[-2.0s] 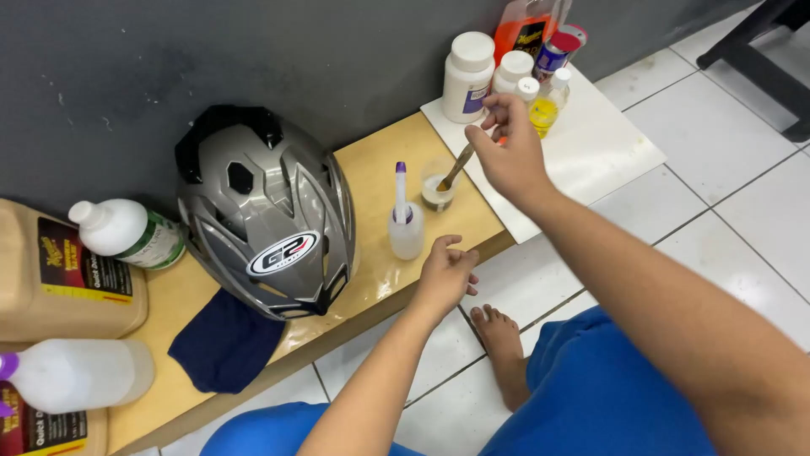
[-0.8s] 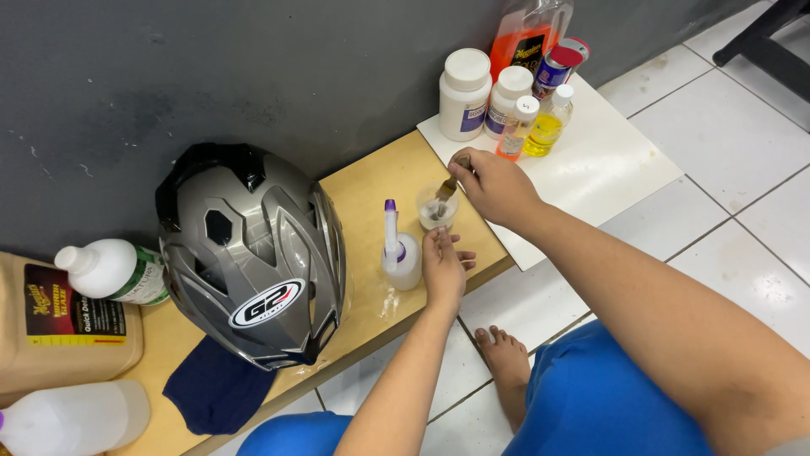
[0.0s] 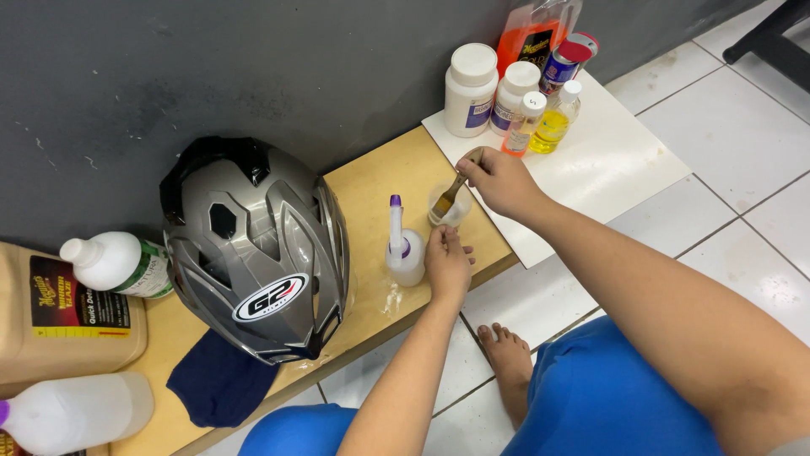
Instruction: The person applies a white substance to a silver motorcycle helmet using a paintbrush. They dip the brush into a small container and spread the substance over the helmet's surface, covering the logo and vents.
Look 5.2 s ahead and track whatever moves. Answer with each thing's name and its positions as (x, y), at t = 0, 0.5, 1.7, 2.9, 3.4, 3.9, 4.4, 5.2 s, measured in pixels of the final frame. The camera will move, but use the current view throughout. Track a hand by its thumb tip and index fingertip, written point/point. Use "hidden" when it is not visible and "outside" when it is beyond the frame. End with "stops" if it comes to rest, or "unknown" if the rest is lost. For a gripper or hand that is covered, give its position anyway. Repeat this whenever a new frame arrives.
wooden-handled paintbrush: (458, 184) (466, 189) (459, 201) (464, 198) (468, 200) (470, 196) stops
right hand: (459, 162)/(462, 173) (475, 165)/(472, 181) (456, 216)/(450, 212) (476, 209)/(464, 210) (484, 211)/(470, 214) (471, 206)/(462, 198) (468, 204)/(469, 200) (469, 182)/(469, 190)

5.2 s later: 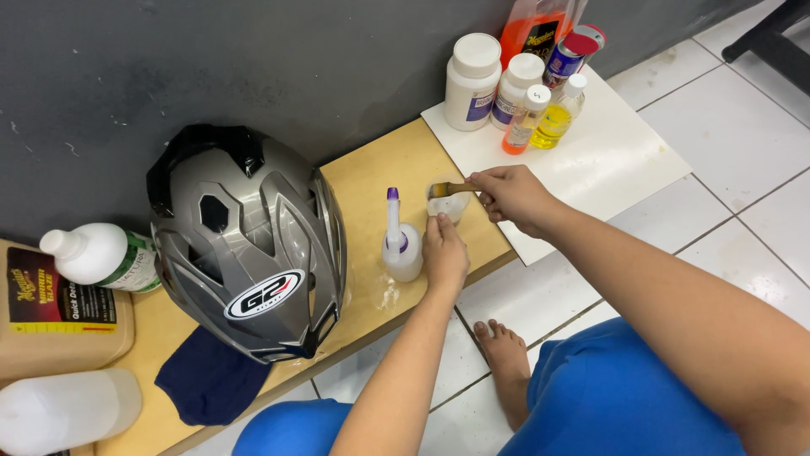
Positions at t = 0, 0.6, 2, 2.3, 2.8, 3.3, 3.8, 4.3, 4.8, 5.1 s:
wooden-handled paintbrush: (467, 187) (472, 182) (282, 241) (264, 257) (261, 288) (264, 303) (253, 289) (268, 300) (262, 299) (264, 309)
left hand: (439, 212)/(454, 226) (444, 220)/(445, 226) (222, 436)/(227, 399) (208, 436)/(209, 399) (215, 419)/(211, 389) (226, 408)/(223, 378) (231, 398)/(227, 366) (230, 393)/(226, 361) (230, 390)/(226, 358) (236, 386)/(233, 354)
right hand: (470, 176)/(469, 185) (483, 174)/(481, 183) (284, 218)/(283, 230) (269, 244)/(264, 249) (269, 283)/(258, 285) (274, 294)/(264, 298) (257, 287)/(246, 290) (270, 294)/(268, 303) (263, 299)/(254, 301) (262, 303)/(256, 308)

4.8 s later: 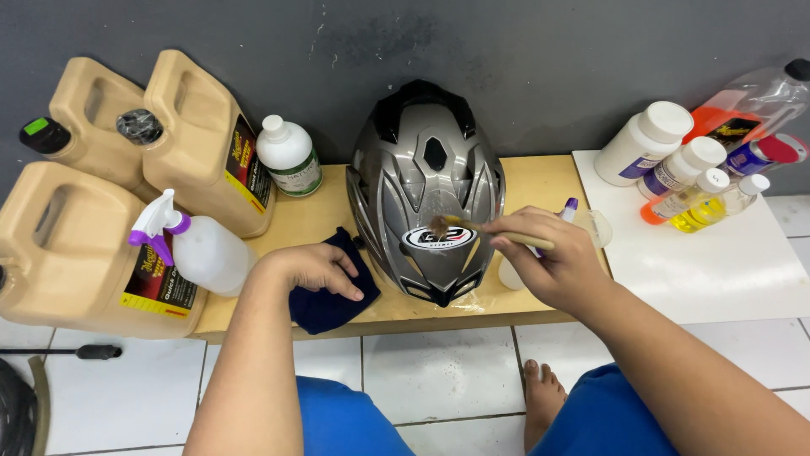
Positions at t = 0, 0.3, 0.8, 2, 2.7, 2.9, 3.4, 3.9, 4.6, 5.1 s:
wooden-handled paintbrush: (490, 231) (487, 239) (488, 223) (489, 250) (486, 240) (460, 258) (485, 216) (499, 231) (487, 211) (482, 192)
right hand: (491, 231)/(483, 230) (487, 234)/(480, 236) (490, 222)/(482, 221) (492, 246)/(483, 246) (494, 237)/(484, 240) (458, 260)/(448, 258) (487, 218)/(480, 217) (504, 223)/(496, 227) (494, 204)/(486, 211) (485, 179)/(476, 188)

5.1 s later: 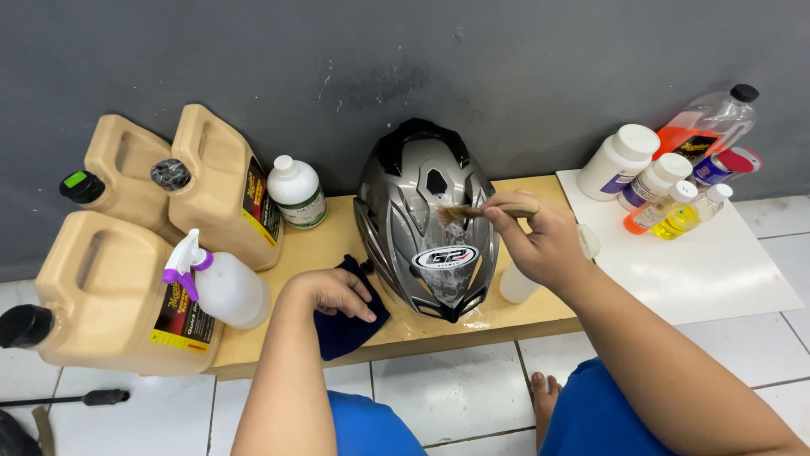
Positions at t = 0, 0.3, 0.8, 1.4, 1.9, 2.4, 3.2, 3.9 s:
wooden-handled paintbrush: (487, 212) (485, 192) (475, 182) (485, 188) (487, 214) (495, 216) (494, 251) (505, 250)
left hand: (374, 322)/(367, 301) (369, 324)/(355, 307) (367, 320)/(345, 299) (373, 314)/(352, 295) (374, 309)/(355, 295) (397, 307)/(376, 270) (391, 295)/(389, 269) (375, 274)/(384, 267)
right hand: (489, 200)/(481, 208) (494, 180)/(487, 186) (472, 174)/(468, 180) (490, 183)/(483, 189) (490, 208)/(482, 213) (501, 214)/(494, 220) (498, 249)/(491, 252) (510, 243)/(504, 248)

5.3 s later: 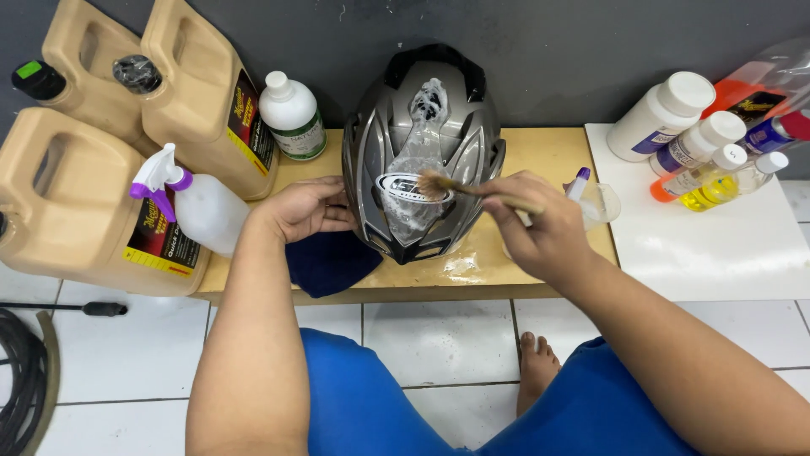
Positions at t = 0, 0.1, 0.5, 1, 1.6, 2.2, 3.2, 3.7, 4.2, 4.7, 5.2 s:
wooden-handled paintbrush: (481, 194) (505, 177) (502, 183) (455, 244) (446, 261) (453, 253) (482, 249) (508, 207) (525, 173) (526, 163) (521, 170)
left hand: (348, 185)/(362, 182) (347, 184)/(361, 182) (348, 182)/(362, 185) (352, 179)/(362, 189) (351, 174)/(361, 188) (352, 171)/(361, 192) (325, 156)/(354, 176) (342, 153)/(357, 174) (344, 118)/(361, 151) (355, 108)/(364, 144) (347, 133)/(358, 158)
right hand: (484, 195)/(477, 195) (514, 176)/(506, 176) (510, 182)/(500, 181) (455, 251)/(447, 245) (445, 268)/(435, 260) (460, 267)/(449, 259) (483, 255)/(473, 250) (508, 208)/(499, 208) (533, 171)/(523, 173) (535, 161)/(523, 164) (533, 162)/(520, 171)

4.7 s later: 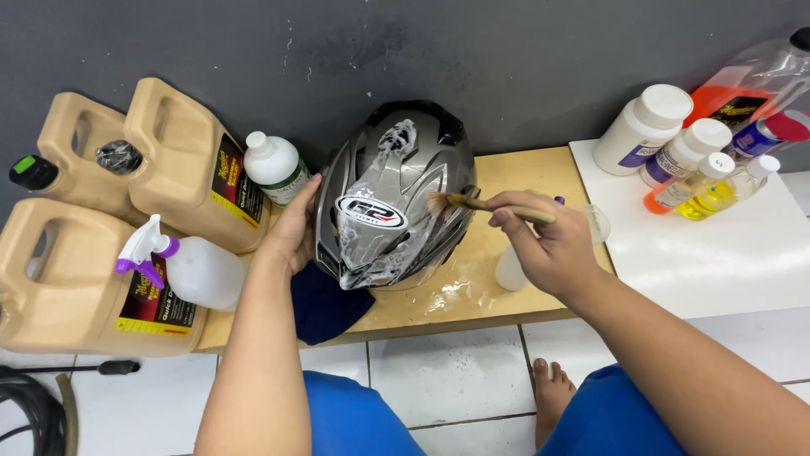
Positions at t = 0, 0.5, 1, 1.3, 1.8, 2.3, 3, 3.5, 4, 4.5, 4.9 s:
wooden-handled paintbrush: (491, 208) (486, 216) (481, 216) (485, 212) (476, 243) (465, 252) (479, 252) (492, 223) (501, 205) (484, 235) (484, 234)
silver motorcycle helmet: (395, 194) (397, 196) (398, 197) (394, 207) (391, 222) (388, 224) (389, 222) (386, 225) (387, 224) (390, 215) (397, 200)
left hand: (323, 168)/(342, 196) (320, 191)/(335, 211) (331, 204)/(342, 212) (327, 222)/(334, 223) (319, 254)/(327, 240) (314, 260)/(325, 243) (315, 253)/(326, 240) (313, 261)/(325, 245) (313, 260)/(325, 244) (316, 242)/(327, 236) (323, 211)/(334, 221)
right hand: (499, 205)/(488, 209) (496, 207)/(484, 217) (493, 208)/(482, 216) (500, 203)/(488, 210) (486, 236)/(476, 245) (472, 244)/(461, 244) (484, 246)/(473, 247) (502, 216)/(491, 220) (515, 193)/(500, 202) (494, 228)/(482, 234) (495, 231)/(484, 236)

